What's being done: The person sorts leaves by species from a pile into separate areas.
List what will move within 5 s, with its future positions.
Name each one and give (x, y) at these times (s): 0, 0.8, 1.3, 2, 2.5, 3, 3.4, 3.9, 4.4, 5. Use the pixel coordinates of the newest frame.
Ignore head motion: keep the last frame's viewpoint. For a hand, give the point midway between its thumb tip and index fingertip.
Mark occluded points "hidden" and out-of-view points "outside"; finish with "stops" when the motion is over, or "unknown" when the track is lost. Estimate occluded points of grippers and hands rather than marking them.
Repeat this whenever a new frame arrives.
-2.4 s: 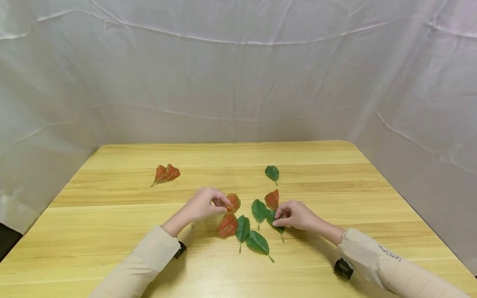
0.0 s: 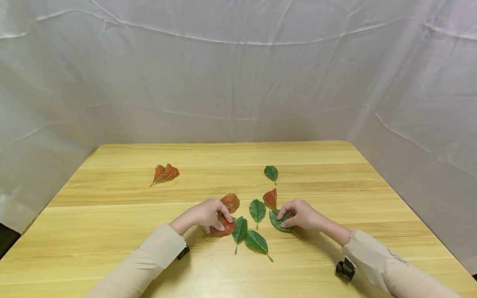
green leaf: (280, 221) (281, 198) (282, 189) (286, 174) stops
right hand: (281, 223) (283, 200) (284, 190) (289, 175) (290, 172) (289, 171) (289, 172) (293, 172) (296, 174) (290, 184)

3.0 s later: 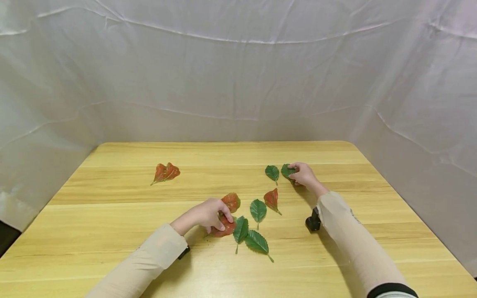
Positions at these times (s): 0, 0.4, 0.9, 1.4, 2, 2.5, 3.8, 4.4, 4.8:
right hand: (290, 171) (290, 172) (294, 172) (297, 174) (291, 184) (286, 194) (266, 226) (265, 235) (263, 238)

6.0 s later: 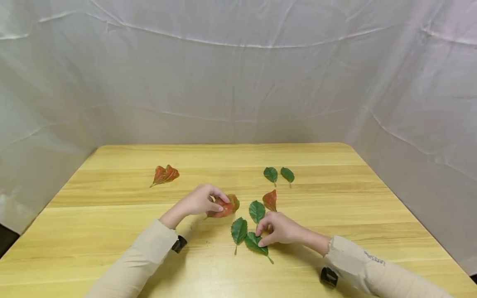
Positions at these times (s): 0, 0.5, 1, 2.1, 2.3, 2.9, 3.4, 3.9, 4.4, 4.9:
red leaf: (221, 208) (215, 195) (205, 185) (189, 176) stops
left hand: (227, 207) (219, 194) (209, 183) (194, 174) (191, 171) (187, 172) (192, 169) (207, 176) (222, 184) (231, 193)

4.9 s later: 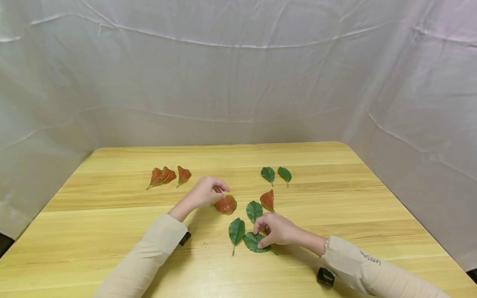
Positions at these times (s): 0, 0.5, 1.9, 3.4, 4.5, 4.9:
large green leaf: (256, 243) (257, 242) (258, 240) (281, 209) (294, 182) (298, 176)
right hand: (258, 241) (258, 242) (261, 238) (284, 207) (300, 180) (303, 175)

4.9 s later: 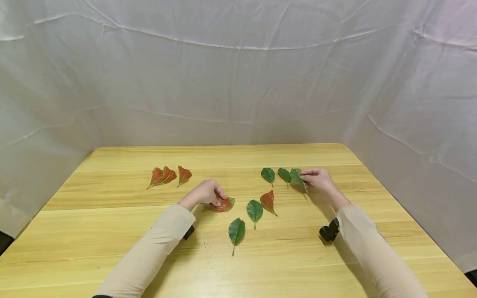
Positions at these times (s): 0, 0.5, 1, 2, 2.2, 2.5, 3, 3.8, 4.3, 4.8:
right hand: (303, 176) (304, 174) (303, 172) (304, 174) (303, 176) (299, 179) (290, 186) (275, 197) (263, 208) (259, 214)

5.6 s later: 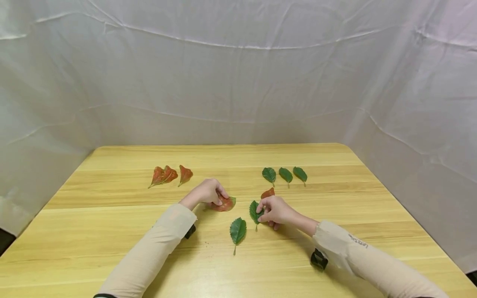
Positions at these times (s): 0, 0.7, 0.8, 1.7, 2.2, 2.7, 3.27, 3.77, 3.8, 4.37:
red leaf with green tip: (224, 204) (220, 192) (218, 190) (204, 178) (199, 176) (196, 176) (197, 177) (197, 176) (197, 176) hidden
left hand: (225, 202) (223, 190) (222, 189) (207, 177) (200, 173) (197, 174) (197, 173) (199, 171) (200, 171) (209, 177)

